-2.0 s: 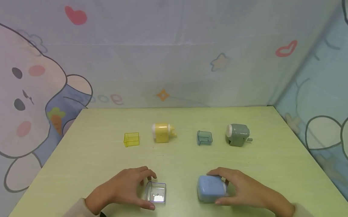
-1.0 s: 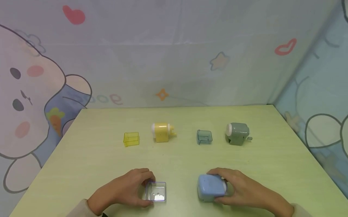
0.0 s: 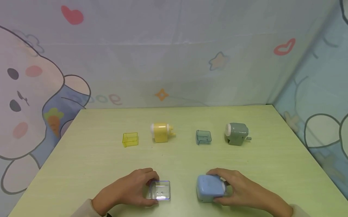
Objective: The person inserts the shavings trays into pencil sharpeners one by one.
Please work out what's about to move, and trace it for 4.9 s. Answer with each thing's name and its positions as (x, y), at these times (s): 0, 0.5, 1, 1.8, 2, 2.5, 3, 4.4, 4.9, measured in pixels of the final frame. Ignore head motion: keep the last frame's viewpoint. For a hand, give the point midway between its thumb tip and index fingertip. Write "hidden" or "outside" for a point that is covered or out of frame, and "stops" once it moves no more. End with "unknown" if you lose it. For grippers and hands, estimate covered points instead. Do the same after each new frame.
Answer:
clear blue-tinted shavings tray: (160, 191) (166, 191) (173, 190) (181, 189) (183, 189) (187, 189) (189, 188) (192, 190) (192, 190)
left hand: (164, 186) (169, 186) (176, 185) (184, 184) (185, 183) (189, 183) (192, 183) (198, 185) (200, 185)

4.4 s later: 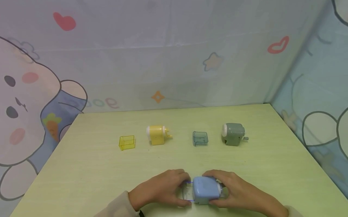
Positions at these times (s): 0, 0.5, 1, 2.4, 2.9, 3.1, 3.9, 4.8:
left hand: (194, 186) (196, 187) (197, 187) (198, 187) (200, 188) (201, 187) (205, 183) (206, 183)

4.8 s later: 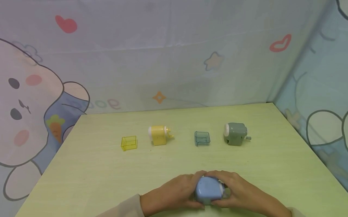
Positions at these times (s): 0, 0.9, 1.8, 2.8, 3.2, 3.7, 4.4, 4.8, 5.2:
left hand: (209, 184) (209, 184) (202, 181) (195, 166) (195, 160) (196, 155) (196, 148) (195, 146) (196, 143)
right hand: (209, 182) (210, 182) (219, 181) (227, 170) (230, 162) (236, 156) (245, 148) (247, 143) (246, 140)

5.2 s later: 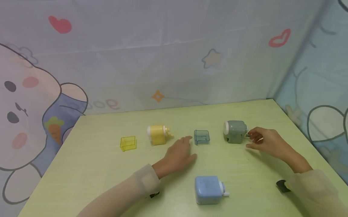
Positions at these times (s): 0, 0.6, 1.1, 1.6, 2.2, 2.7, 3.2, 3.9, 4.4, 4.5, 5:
translucent green shavings tray: (202, 137) (202, 137) (202, 137) (202, 137) (202, 137) (202, 137) (204, 137) (207, 138) (209, 138) (210, 137) (212, 136)
left hand: (196, 142) (196, 139) (199, 138) (199, 136) (200, 136) (199, 135) (201, 136) (204, 137) (206, 136) stops
right hand: (246, 138) (245, 135) (243, 132) (241, 130) stops

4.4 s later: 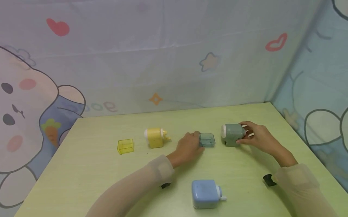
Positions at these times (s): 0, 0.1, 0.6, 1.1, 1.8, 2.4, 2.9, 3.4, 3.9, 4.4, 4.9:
translucent green shavings tray: (207, 140) (207, 140) (209, 139) (213, 138) (218, 139) (217, 138) (219, 138) stops
left hand: (204, 139) (204, 139) (206, 138) (209, 137) (214, 137) (214, 137) (215, 137) (216, 136) (217, 137) (219, 136) (221, 136)

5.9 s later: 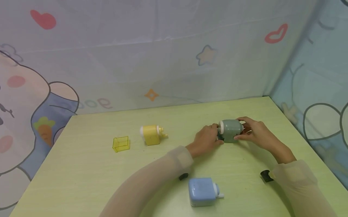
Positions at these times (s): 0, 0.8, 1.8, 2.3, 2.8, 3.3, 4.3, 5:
left hand: (221, 132) (222, 132) (224, 132) (223, 133) (222, 134) (221, 134) (219, 138) (217, 138)
right hand: (235, 128) (235, 128) (235, 127) (235, 127) (240, 128) (242, 134) (237, 142) (233, 146)

